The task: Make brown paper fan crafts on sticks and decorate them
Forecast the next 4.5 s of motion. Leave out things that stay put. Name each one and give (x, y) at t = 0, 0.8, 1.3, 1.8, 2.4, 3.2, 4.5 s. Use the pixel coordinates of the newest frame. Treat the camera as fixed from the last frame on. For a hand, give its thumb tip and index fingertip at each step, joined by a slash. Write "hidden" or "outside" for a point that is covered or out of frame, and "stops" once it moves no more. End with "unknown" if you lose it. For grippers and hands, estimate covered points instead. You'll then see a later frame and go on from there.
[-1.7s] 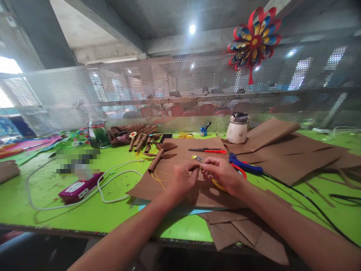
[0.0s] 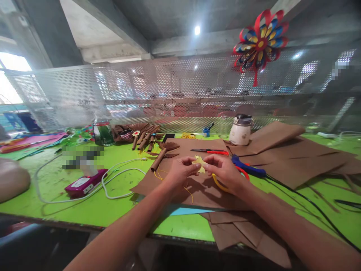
yellow paper star: (201, 165) (203, 165) (202, 172) (208, 174) (210, 172) hidden (202, 170)
brown paper fan on a stick: (162, 154) (162, 154) (162, 154) (162, 154) (163, 152) (176, 134) (195, 146)
left hand: (204, 166)/(199, 163) (202, 167)/(200, 156) (204, 175)/(208, 156) (175, 149)/(176, 150) (163, 159)/(160, 162) (180, 146)/(178, 150) (202, 162)/(199, 160)
right hand: (203, 166)/(203, 165) (209, 158)/(206, 159) (208, 173)/(208, 172) (206, 169)/(203, 161) (210, 169)/(205, 168) (206, 168)/(202, 167) (200, 168)/(200, 159)

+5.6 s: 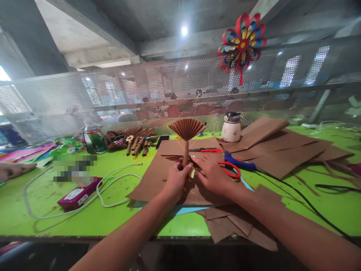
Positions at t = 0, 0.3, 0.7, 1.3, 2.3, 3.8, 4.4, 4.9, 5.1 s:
yellow paper star: (192, 173) (192, 174) (192, 172) (189, 167) (181, 164) (190, 168) stops
brown paper fan on a stick: (186, 150) (187, 150) (187, 149) (184, 146) (172, 145) (182, 147) stops
blue hot glue gun: (236, 162) (236, 162) (236, 162) (233, 159) (235, 137) (213, 149) stops
left hand: (194, 164)/(191, 161) (194, 165)/(194, 161) (193, 163)/(193, 163) (187, 158)/(188, 162) (179, 155)/(182, 155) (188, 159)/(191, 159) stops
right hand: (197, 171)/(190, 159) (198, 173)/(189, 161) (198, 169)/(192, 158) (228, 153)/(231, 156) (233, 145)/(231, 143) (213, 153)/(211, 162) stops

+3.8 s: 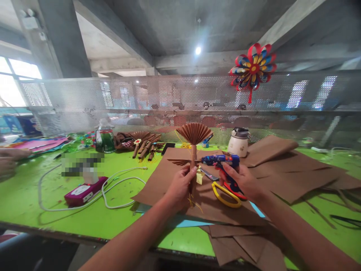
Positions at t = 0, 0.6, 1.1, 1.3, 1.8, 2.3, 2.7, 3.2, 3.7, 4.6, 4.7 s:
yellow paper star: (199, 178) (200, 179) (200, 179) (200, 178) (201, 179) (201, 179) (198, 174) (195, 169) (197, 174) (200, 166) (196, 163)
blue hot glue gun: (225, 161) (224, 161) (225, 162) (226, 161) (227, 160) (225, 161) (234, 159) (233, 165) (241, 179) stops
left hand: (198, 168)/(200, 169) (199, 168)/(201, 169) (199, 169)/(201, 170) (199, 168)/(201, 171) (201, 170)/(203, 172) (201, 170)/(204, 169) (198, 168)/(200, 166) (194, 164)/(195, 162) (195, 166)/(197, 165) (197, 168)/(198, 167) (199, 170)/(201, 172)
right hand: (223, 166)/(220, 174) (223, 166)/(220, 176) (223, 166)/(220, 174) (225, 166)/(222, 175) (225, 165)/(221, 172) (223, 166)/(217, 170) (231, 163)/(226, 169) (232, 171)/(232, 168) (214, 168)/(211, 170) (204, 166)/(205, 166) (201, 161)/(202, 162)

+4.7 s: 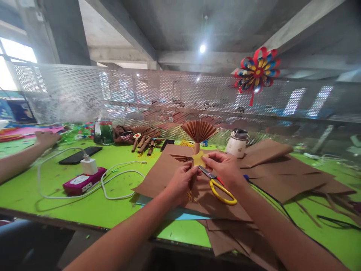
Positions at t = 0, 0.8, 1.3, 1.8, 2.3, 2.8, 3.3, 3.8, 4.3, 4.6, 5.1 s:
left hand: (200, 166)/(201, 168) (197, 164)/(202, 170) (197, 163)/(202, 171) (198, 164)/(201, 172) (199, 164)/(201, 173) (200, 166)/(201, 176) (199, 166)/(200, 175) (199, 170)/(199, 175) (198, 167)/(200, 171) stops
right hand: (203, 158)/(204, 159) (201, 158)/(204, 158) (201, 159)/(205, 158) (201, 161)/(204, 158) (200, 162)/(204, 159) (202, 161)/(198, 161) (204, 163)/(200, 162) (203, 165)/(199, 165) (203, 168)/(197, 160) (202, 171)/(195, 162) (201, 167)/(198, 170)

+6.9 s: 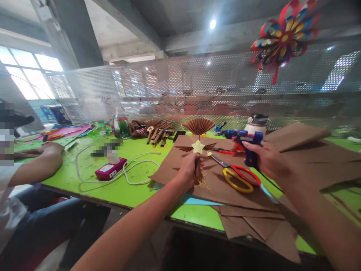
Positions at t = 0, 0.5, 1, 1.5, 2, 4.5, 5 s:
blue hot glue gun: (247, 139) (231, 148) (231, 147) (231, 147) (231, 147) (253, 165) (253, 165)
right hand: (243, 146)/(234, 147) (229, 154)/(224, 163) (229, 154)/(227, 163) (229, 153)/(228, 163) (229, 153)/(227, 162) (138, 164)/(140, 162) (129, 164)/(131, 166)

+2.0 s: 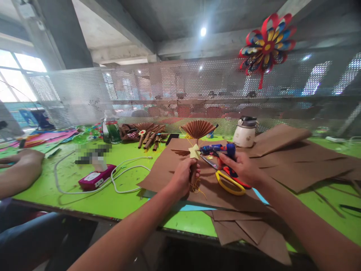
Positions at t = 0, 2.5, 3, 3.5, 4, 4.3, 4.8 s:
yellow paper star: (194, 151) hidden hidden (187, 159) (188, 154) (189, 150) (194, 152)
brown paper fan on a stick: (196, 145) hidden hidden (186, 158) (188, 150) (190, 146) (195, 146)
blue hot glue gun: (222, 151) (244, 166) stops
small green paper star: hidden hidden hidden hidden (191, 159) (197, 162) (198, 158)
right hand: (220, 156)/(219, 166) (128, 171)/(131, 168) (118, 171)/(121, 173) (172, 152)/(172, 152) (195, 161)/(194, 163) (199, 165)/(198, 165) (210, 153)/(205, 153)

